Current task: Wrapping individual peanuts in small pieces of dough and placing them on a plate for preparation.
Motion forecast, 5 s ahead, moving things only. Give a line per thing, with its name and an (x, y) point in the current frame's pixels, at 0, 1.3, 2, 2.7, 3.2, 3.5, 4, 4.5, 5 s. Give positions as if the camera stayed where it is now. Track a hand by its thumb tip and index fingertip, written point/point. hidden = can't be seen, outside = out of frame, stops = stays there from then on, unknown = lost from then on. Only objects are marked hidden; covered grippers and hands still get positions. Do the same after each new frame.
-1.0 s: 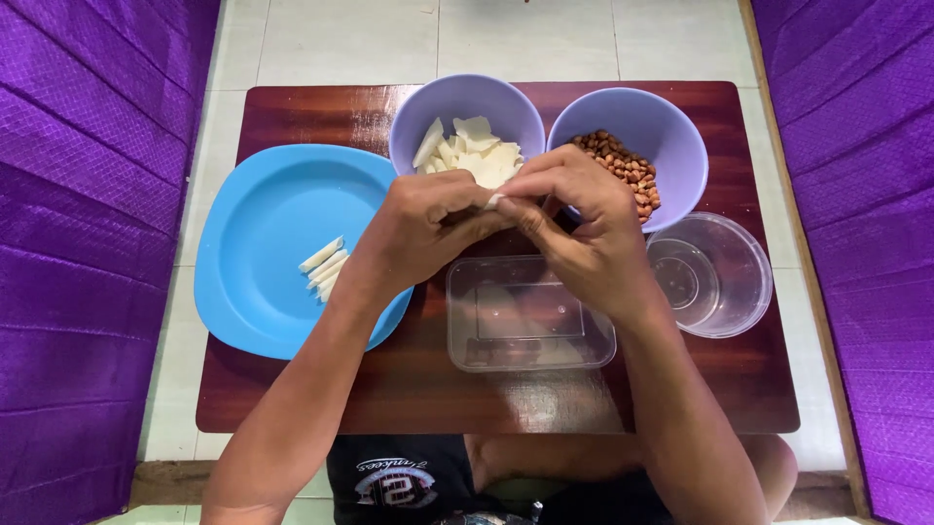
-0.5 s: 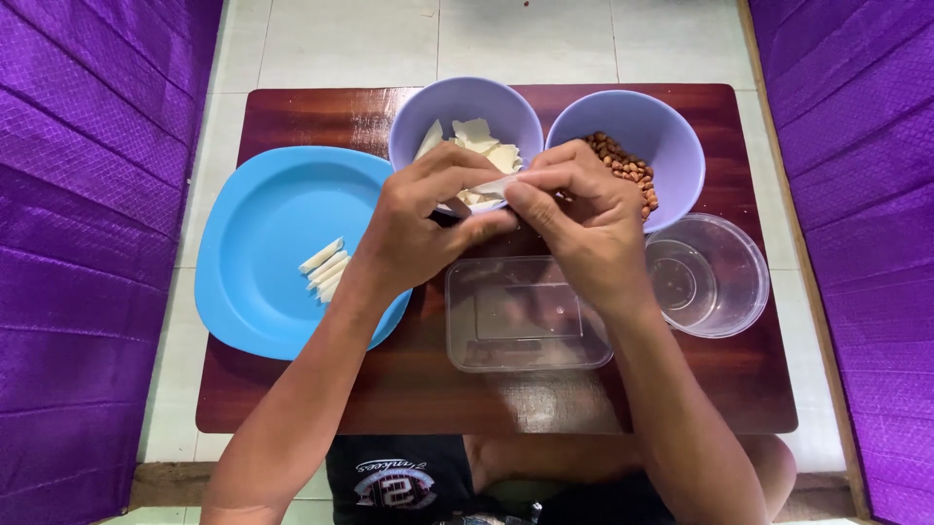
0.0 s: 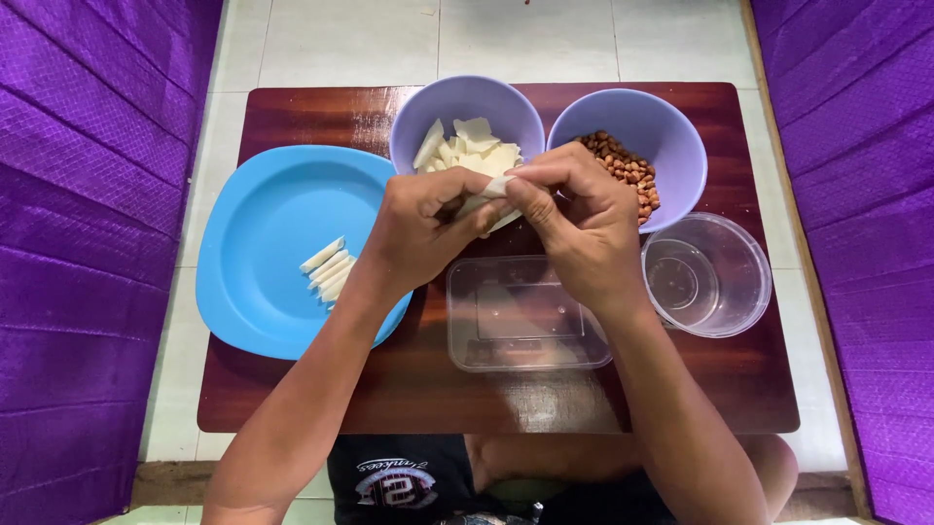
triangular white dough piece: (496, 190) (538, 283) (534, 302) (538, 317) stops
left hand: (497, 201)/(498, 193) (518, 282)/(525, 285) (540, 262)/(537, 257) (567, 237)/(596, 193) (565, 236)/(588, 206) (543, 229)/(582, 186) (535, 221)/(590, 181) stops
right hand: (508, 183)/(503, 172) (550, 310)/(549, 295) (544, 325)/(539, 316) (602, 214)/(598, 142) (636, 175)/(616, 154) (652, 192)/(636, 166) (613, 208)/(610, 202) (601, 211)/(604, 209) (588, 192)/(591, 196)

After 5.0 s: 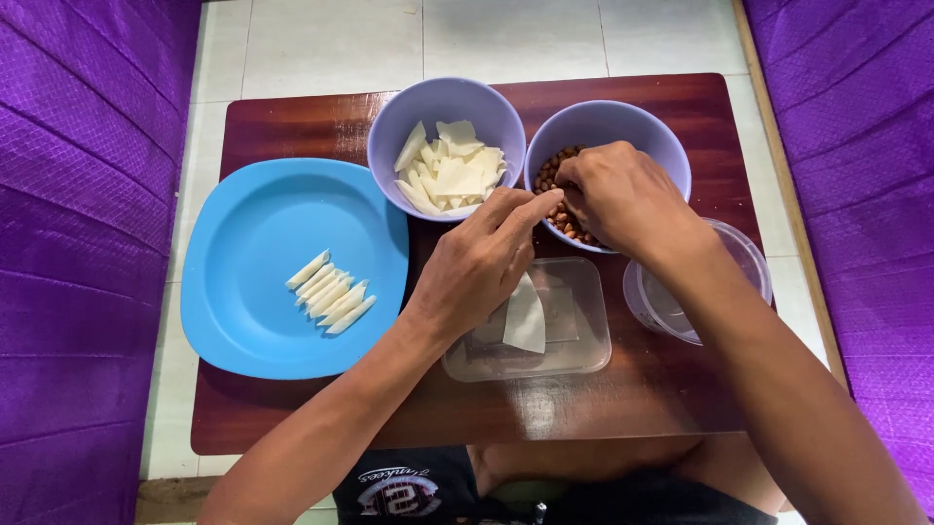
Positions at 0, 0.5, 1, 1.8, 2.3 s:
triangular white dough piece: (524, 319) (524, 319) (524, 319) (534, 282) (527, 283)
left hand: (520, 226)/(567, 186) (521, 225)/(561, 189) (523, 226)/(560, 190) (523, 325)/(516, 318) (521, 318)/(517, 315)
right hand: (571, 192)/(574, 195) (567, 210)/(571, 216) (596, 181)/(582, 174) (542, 323)/(528, 316) (536, 330)/(527, 306)

